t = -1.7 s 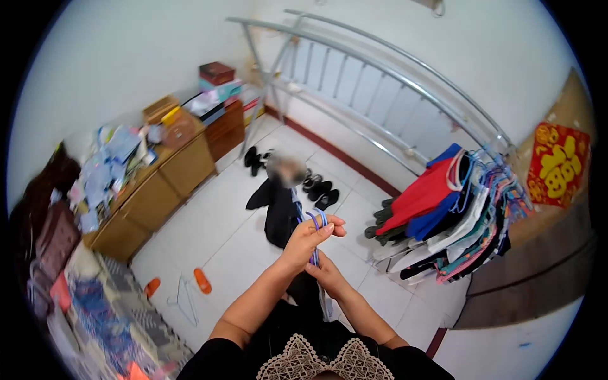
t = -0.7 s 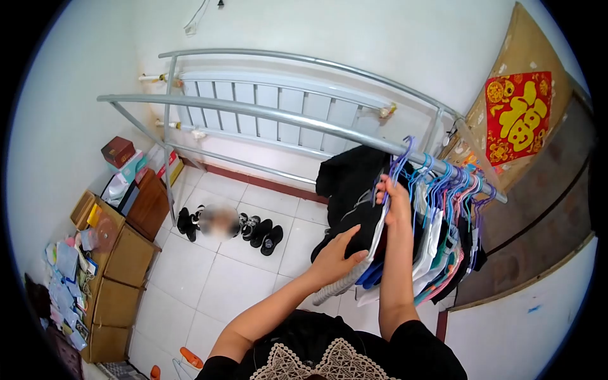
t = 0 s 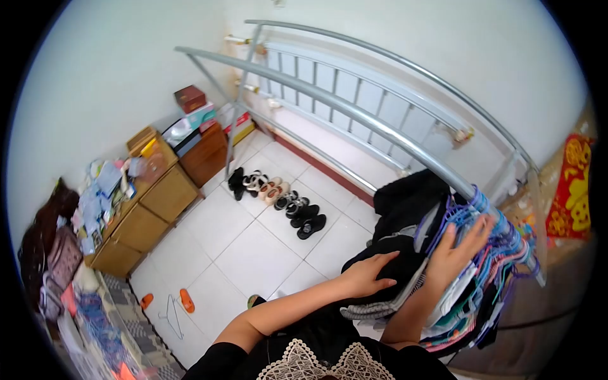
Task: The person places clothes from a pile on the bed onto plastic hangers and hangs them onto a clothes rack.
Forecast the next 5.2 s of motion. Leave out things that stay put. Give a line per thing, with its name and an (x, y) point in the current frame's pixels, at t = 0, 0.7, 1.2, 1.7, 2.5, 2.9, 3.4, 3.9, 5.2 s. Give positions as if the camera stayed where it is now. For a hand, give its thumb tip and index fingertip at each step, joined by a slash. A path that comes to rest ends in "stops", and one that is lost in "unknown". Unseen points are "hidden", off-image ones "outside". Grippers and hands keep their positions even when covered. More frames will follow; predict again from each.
bunch of black and grey clothes on hangers: (404, 237) (387, 246) (387, 246) hidden hidden hidden hidden hidden hidden
left hand: (393, 282)/(397, 251) (285, 310)/(282, 282) (137, 363)/(129, 350) outside/(117, 376) outside unknown
right hand: (454, 225)/(481, 213) (327, 271)/(346, 244) (136, 365)/(128, 353) outside/(115, 379) outside unknown

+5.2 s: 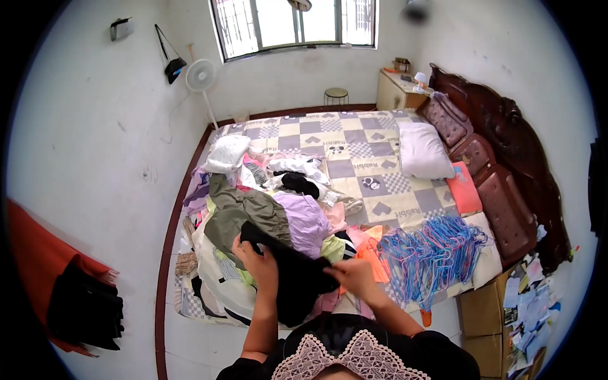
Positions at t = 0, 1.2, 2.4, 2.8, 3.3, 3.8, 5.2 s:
black knit garment: (295, 275) (356, 280) (371, 252) (373, 261) (373, 221) (371, 235) (390, 175)
pink plastic hanger: hidden (383, 261) (427, 239) (397, 247) (405, 211) (391, 223) (390, 139)
left hand: (263, 247)/(249, 236) (335, 259)/(337, 261) (371, 218)/(373, 217) (385, 226)/(385, 222) (344, 240)/(337, 228) (370, 263)/(366, 248) (298, 252)/(294, 249)
right hand: (328, 271)/(338, 269) (393, 271)/(392, 270) (441, 237)/(437, 234) (412, 243)/(407, 239) (428, 206)/(416, 200) (400, 187)/(396, 186) (395, 141)/(394, 138)

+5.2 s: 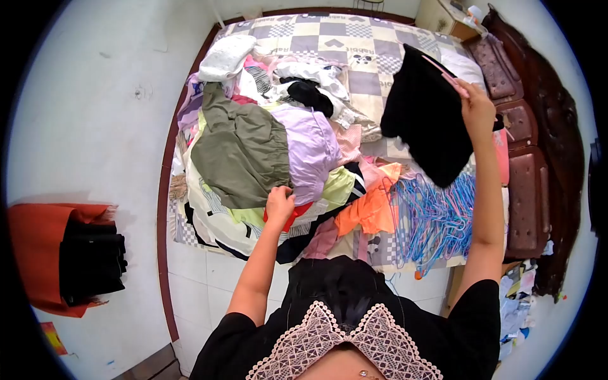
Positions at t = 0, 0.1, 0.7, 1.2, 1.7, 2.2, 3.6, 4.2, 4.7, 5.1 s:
black knit garment: (427, 116) (427, 102) (386, 132) stops
pink plastic hanger: (445, 76) (425, 85) (359, 176) (362, 184) stops
olive green pants: (240, 152) (240, 152) (242, 148) (296, 166) (309, 172) (334, 246) (360, 187) (426, 157) (436, 172) (442, 156)
purple plastic hanger: hidden hidden hidden hidden hidden (411, 227) (432, 245) (459, 225) (469, 215) (446, 202)
left hand: (294, 196)/(289, 191) (292, 190)/(285, 182) (283, 179)/(283, 171) (357, 229)/(339, 210) (341, 216)/(338, 209) (358, 273)/(364, 239) (409, 191)/(409, 179) (407, 227)/(419, 210) (382, 223)/(387, 206) (406, 247)/(405, 219)
right hand: (459, 89)/(457, 83) (442, 100)/(437, 91) (349, 185)/(350, 180) (336, 200)/(341, 190) (391, 219)/(385, 217) (410, 224)/(410, 223) (428, 250)/(424, 240) (446, 208)/(438, 218) (485, 185)/(485, 200) (444, 188)/(440, 190)

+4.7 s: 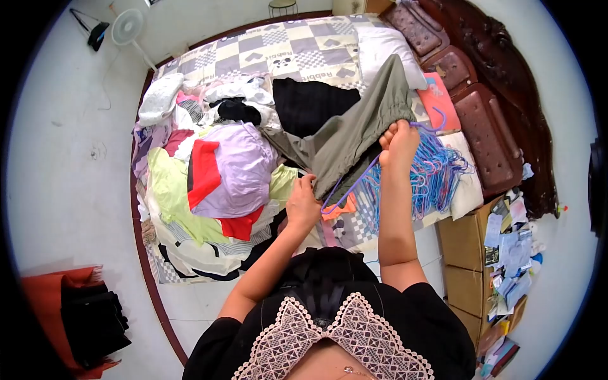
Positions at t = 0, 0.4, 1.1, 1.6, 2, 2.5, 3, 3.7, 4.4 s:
olive green pants: (356, 133) (358, 117) (366, 185) (373, 81) (336, 64) (320, 131) (327, 129) stops
purple plastic hanger: (385, 152) (361, 151) (472, 174) (386, 22) (321, 85) (301, 183) stops
lavender shorts: (240, 171) (240, 171) (240, 171) (240, 171) (240, 171) (240, 171) (227, 170) (242, 188) (297, 160)
red garment: (205, 177) (205, 177) (205, 177) (205, 177) (205, 177) (205, 177) (198, 177) (208, 207) (219, 217)
left hand: (314, 197)/(312, 179) (342, 210)/(332, 184) (282, 193)/(278, 189) (265, 223)/(258, 214) (259, 237)/(255, 230) (204, 203)/(193, 189) (175, 197)/(181, 187) (146, 198)/(153, 179) (269, 179)/(277, 178)
right hand: (397, 120)/(401, 133) (357, 140)/(356, 144) (463, 183)/(456, 178) (381, 23)/(380, 17) (320, 83)/(316, 80) (306, 188)/(305, 184) (279, 210)/(280, 200) (246, 203)/(238, 214) (277, 193)/(278, 181)

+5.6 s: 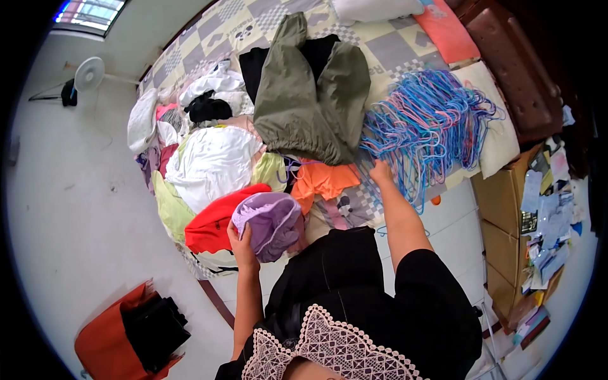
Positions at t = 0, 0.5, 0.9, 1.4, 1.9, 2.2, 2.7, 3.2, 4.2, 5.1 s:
lavender shorts: (271, 224) (284, 215) (287, 208) (277, 191) (276, 182) (275, 150) (332, 94) (297, 197) (310, 69) (295, 118)
blue plastic hanger: (371, 157) (365, 163) (364, 170) (299, 225) (274, 228) (302, 194) (298, 177) (293, 218) (269, 120) (298, 170)
left hand: (247, 224)/(239, 217) (256, 218)/(263, 214) (262, 205)/(264, 196) (238, 181)/(247, 175) (226, 177)/(234, 169) (271, 214)/(260, 193) (301, 221)/(294, 203) (232, 199)/(214, 179) (259, 230)/(256, 221) (268, 237)/(266, 230)
right hand: (374, 169)/(375, 163) (365, 174)/(372, 169) (368, 181)/(376, 175) (318, 243)/(321, 245) (289, 249)/(289, 240) (286, 198)/(284, 207) (281, 168)/(286, 182) (290, 231)/(288, 224) (284, 124)/(279, 118) (300, 175)/(302, 168)

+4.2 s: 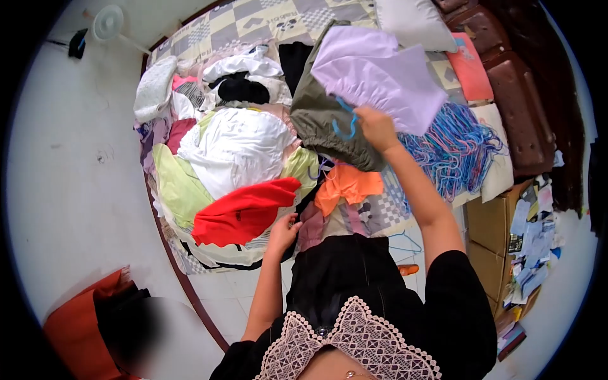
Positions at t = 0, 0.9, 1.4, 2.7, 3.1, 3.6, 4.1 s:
black knit garment: (294, 62) (294, 62) (359, 99) (403, 340) outside outside outside
pink plastic hanger: hidden hidden (342, 145) outside outside outside outside
olive green pants: (323, 114) (323, 114) (342, 88) outside outside outside outside
purple plastic hanger: (318, 167) (318, 167) (330, 135) outside outside outside outside
lavender shorts: (378, 78) (334, 119) (316, 98) outside outside outside outside
blue plastic hanger: (347, 114) (329, 170) (369, 165) outside outside outside outside
left hand: (300, 224)/(295, 215) (301, 234)/(297, 227) (324, 201)/(312, 181) outside outside outside outside
right hand: (362, 121)/(358, 115) (332, 175)/(332, 169) (351, 139)/(350, 159) outside outside outside outside

